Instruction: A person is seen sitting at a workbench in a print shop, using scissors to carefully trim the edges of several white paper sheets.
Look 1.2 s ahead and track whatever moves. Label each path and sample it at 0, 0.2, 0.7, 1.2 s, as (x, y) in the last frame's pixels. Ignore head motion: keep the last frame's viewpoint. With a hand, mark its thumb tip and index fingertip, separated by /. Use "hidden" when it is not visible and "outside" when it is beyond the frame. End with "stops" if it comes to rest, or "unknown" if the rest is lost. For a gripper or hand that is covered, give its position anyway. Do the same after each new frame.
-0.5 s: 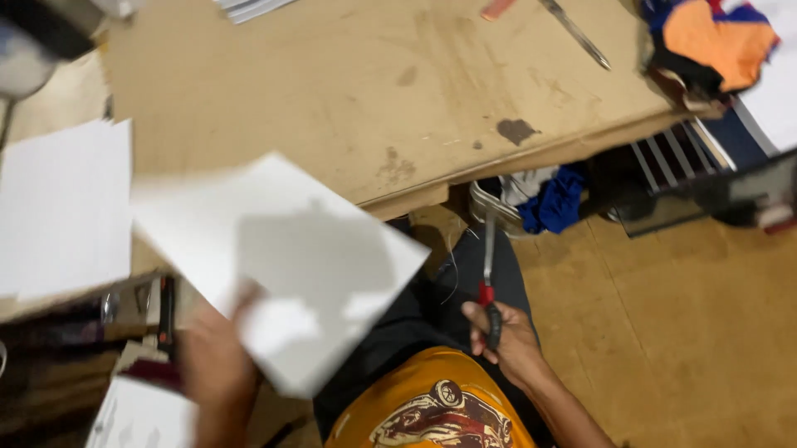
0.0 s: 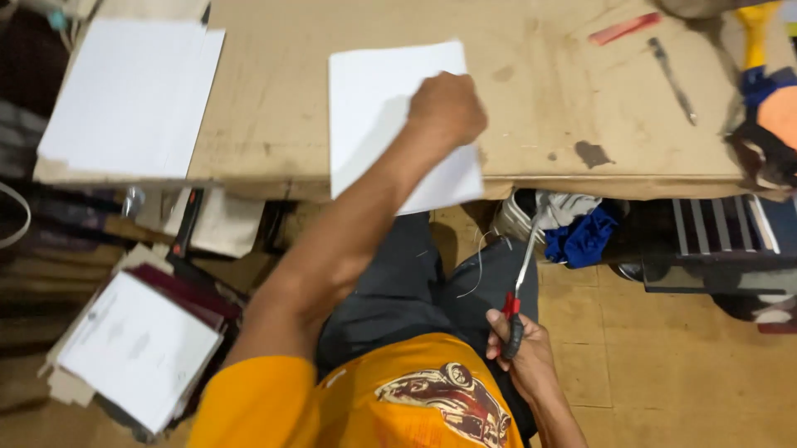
white paper sheets: (403, 128) (403, 133) (401, 128) (457, 161)
red and black handled scissors: (516, 296) (531, 297) (516, 297) (532, 309)
left hand: (461, 112)/(457, 112) (423, 111)/(420, 99) (351, 196)/(350, 198) (509, 237)/(505, 223)
right hand: (491, 313)/(501, 329) (504, 312)/(509, 330) (491, 314)/(498, 334) (509, 331)/(502, 347)

